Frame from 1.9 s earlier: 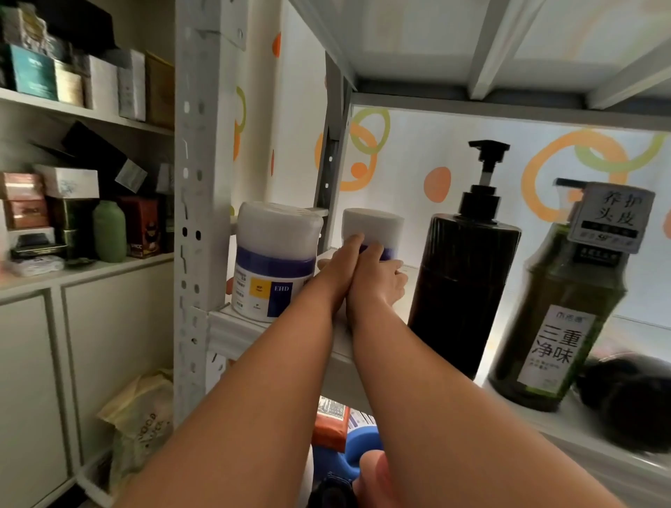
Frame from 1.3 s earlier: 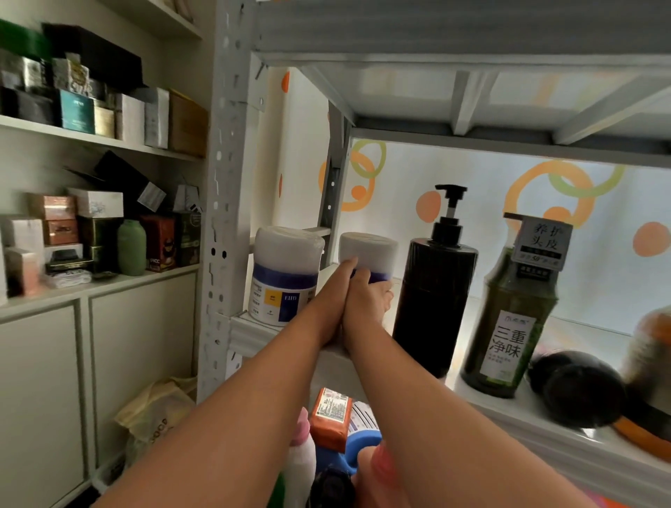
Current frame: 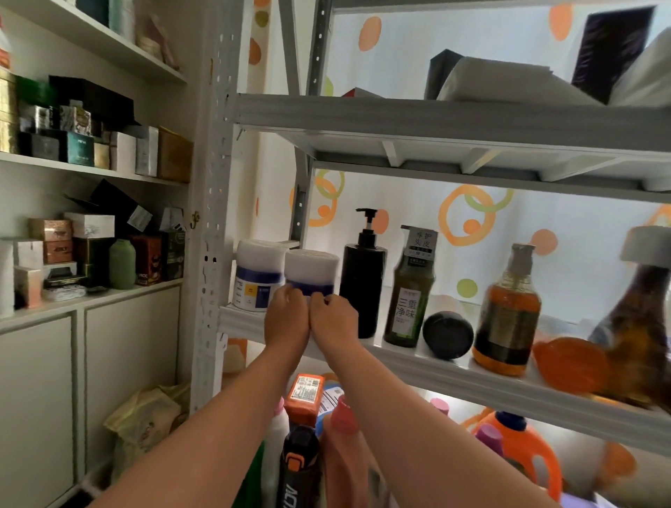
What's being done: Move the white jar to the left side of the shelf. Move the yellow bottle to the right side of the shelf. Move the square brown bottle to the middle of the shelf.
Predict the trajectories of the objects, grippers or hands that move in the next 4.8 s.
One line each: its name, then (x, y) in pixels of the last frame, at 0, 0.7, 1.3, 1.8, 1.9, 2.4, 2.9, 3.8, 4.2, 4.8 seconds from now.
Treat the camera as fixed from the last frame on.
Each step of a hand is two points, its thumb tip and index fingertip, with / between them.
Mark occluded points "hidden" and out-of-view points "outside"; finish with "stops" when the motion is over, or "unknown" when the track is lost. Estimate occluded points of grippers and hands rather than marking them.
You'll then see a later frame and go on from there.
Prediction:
left hand: (295, 287)/(307, 289) (619, 349)/(642, 360) outside outside outside outside outside outside outside outside
right hand: (318, 294)/(309, 307) outside outside outside outside outside outside outside outside outside

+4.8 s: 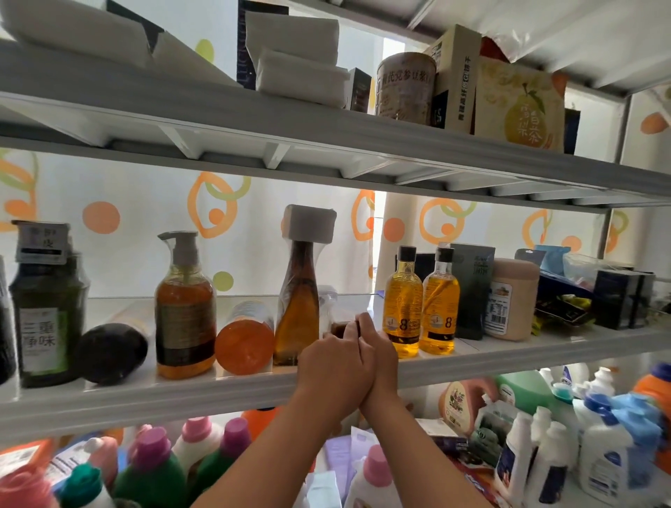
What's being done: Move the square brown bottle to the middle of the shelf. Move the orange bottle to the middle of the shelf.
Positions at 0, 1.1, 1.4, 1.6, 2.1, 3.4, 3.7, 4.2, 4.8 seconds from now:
square dark brown bottle: (342, 323) (356, 299) stops
orange pump bottle: (246, 341) (246, 341) (246, 341) (246, 341) (246, 341) (246, 324) (242, 317) (246, 312) (247, 314)
left hand: (365, 332)/(354, 313) (362, 382)/(364, 358) (361, 366)/(348, 345) (363, 359)/(351, 343) (361, 355)/(355, 357) (238, 342)/(242, 317) (245, 364)/(246, 331) (251, 385)/(245, 344) (249, 381)/(233, 338)
right hand: (341, 330)/(352, 321) (351, 359)/(370, 346) (355, 352)/(376, 335) (359, 354)/(381, 331) (361, 352)/(380, 333) (243, 359)/(248, 326) (231, 348)/(250, 336) (215, 397)/(250, 352) (217, 390)/(242, 365)

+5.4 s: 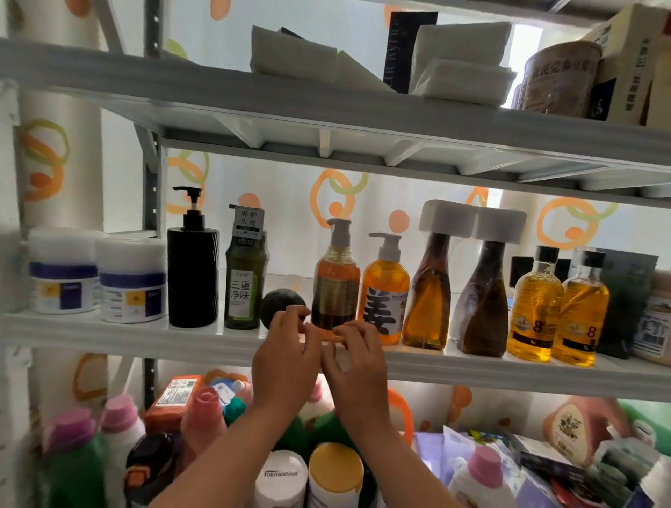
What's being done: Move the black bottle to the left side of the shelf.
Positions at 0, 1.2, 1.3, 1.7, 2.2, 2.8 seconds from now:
black pump bottle with brown label: (281, 307) (287, 299) (284, 297) (286, 290) (289, 284) (290, 284)
left hand: (312, 320)/(310, 311) (282, 323)/(281, 293) (279, 327)/(278, 295) (279, 338)/(279, 305) (275, 345)/(268, 307) (279, 340)/(270, 301)
right hand: (316, 348)/(322, 327) (277, 322)/(283, 295) (275, 326)/(281, 295) (271, 351)/(280, 312) (276, 347)/(288, 310) (283, 338)/(287, 301)

